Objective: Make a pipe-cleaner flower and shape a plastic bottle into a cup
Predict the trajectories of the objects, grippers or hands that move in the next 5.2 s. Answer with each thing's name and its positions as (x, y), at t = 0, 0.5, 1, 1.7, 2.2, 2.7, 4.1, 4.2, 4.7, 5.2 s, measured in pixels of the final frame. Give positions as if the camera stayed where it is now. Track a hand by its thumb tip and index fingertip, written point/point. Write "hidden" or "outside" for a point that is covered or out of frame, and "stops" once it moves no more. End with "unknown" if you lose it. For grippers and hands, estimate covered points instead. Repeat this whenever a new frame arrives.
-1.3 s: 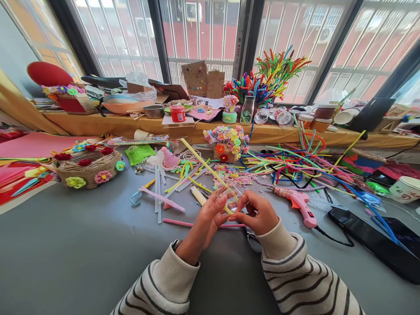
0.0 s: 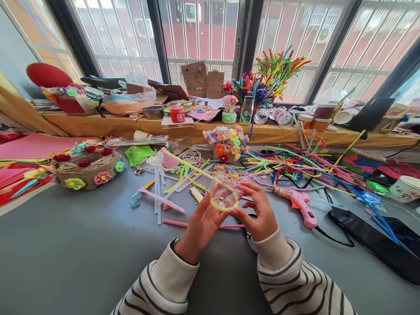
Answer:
clear plastic cup with yellow pipe cleaner on its rim: (226, 193) (227, 196) (228, 198) (226, 200) (226, 202) (225, 198) (224, 197) (224, 195) (230, 203) (232, 205)
left hand: (209, 190)/(222, 179) (214, 197)/(219, 179) (221, 203)/(222, 185) (221, 206)/(220, 183) (224, 205)/(224, 184) (223, 207)/(221, 183) (209, 192)/(230, 188) (209, 192)/(230, 188) (216, 194)/(232, 195) (223, 198)/(237, 205)
right hand: (233, 210)/(238, 189) (229, 215)/(233, 193) (224, 221)/(233, 194) (224, 217)/(232, 195) (224, 218)/(232, 195) (226, 216)/(232, 194) (232, 209)/(239, 199) (233, 209)/(241, 197) (232, 220)/(236, 204) (228, 229)/(235, 226)

